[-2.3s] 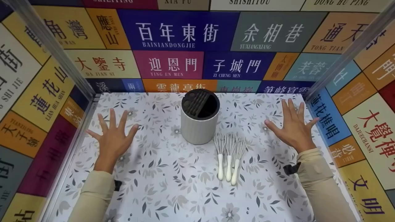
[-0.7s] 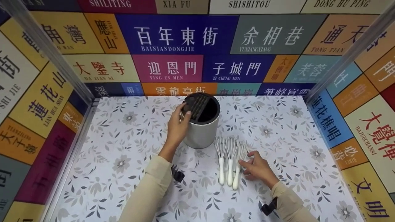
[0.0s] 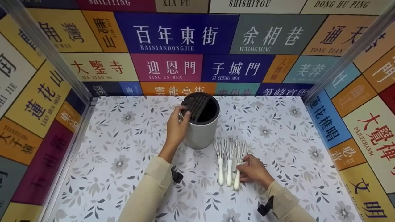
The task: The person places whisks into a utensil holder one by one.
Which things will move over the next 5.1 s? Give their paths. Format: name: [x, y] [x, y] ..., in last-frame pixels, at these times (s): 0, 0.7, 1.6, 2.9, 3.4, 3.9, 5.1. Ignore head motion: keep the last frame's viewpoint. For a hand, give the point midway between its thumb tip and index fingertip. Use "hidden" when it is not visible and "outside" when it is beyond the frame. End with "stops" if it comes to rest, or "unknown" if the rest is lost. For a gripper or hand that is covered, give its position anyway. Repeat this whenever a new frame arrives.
white wire whisk: [238, 165] [241, 149] [235, 112] [216, 92] [209, 100] [202, 108] [202, 114]
right hand: [243, 161] [245, 143] [239, 110] [218, 90] [211, 100] [205, 103] [231, 112]

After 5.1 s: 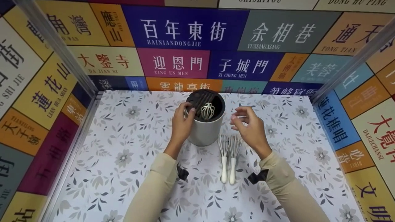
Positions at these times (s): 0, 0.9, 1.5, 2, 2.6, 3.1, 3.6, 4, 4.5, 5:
white wire whisk: [233, 160] [233, 160] [236, 159] [239, 145] [247, 109] [240, 88] [224, 93] [220, 100] [212, 106] [213, 107]
right hand: [237, 111] [239, 153] [239, 155] [242, 141] [247, 110] [240, 89] [225, 94] [224, 96] [223, 91] [222, 98]

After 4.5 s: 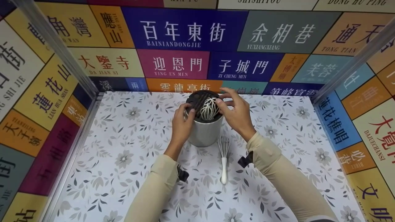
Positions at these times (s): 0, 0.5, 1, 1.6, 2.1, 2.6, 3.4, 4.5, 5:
white wire whisk: [224, 159] [224, 159] [224, 159] [224, 159] [224, 159] [225, 159] [226, 153] [231, 118] [234, 97]
right hand: [222, 92] [221, 98] [235, 104] [241, 132] [232, 149] [227, 156] [229, 149] [233, 115] [236, 94]

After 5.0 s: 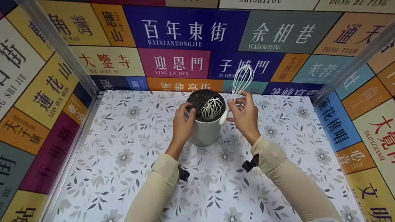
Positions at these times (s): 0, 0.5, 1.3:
white wire whisk: [235, 96] [232, 86] [222, 95]
right hand: [236, 94] [233, 85] [229, 86]

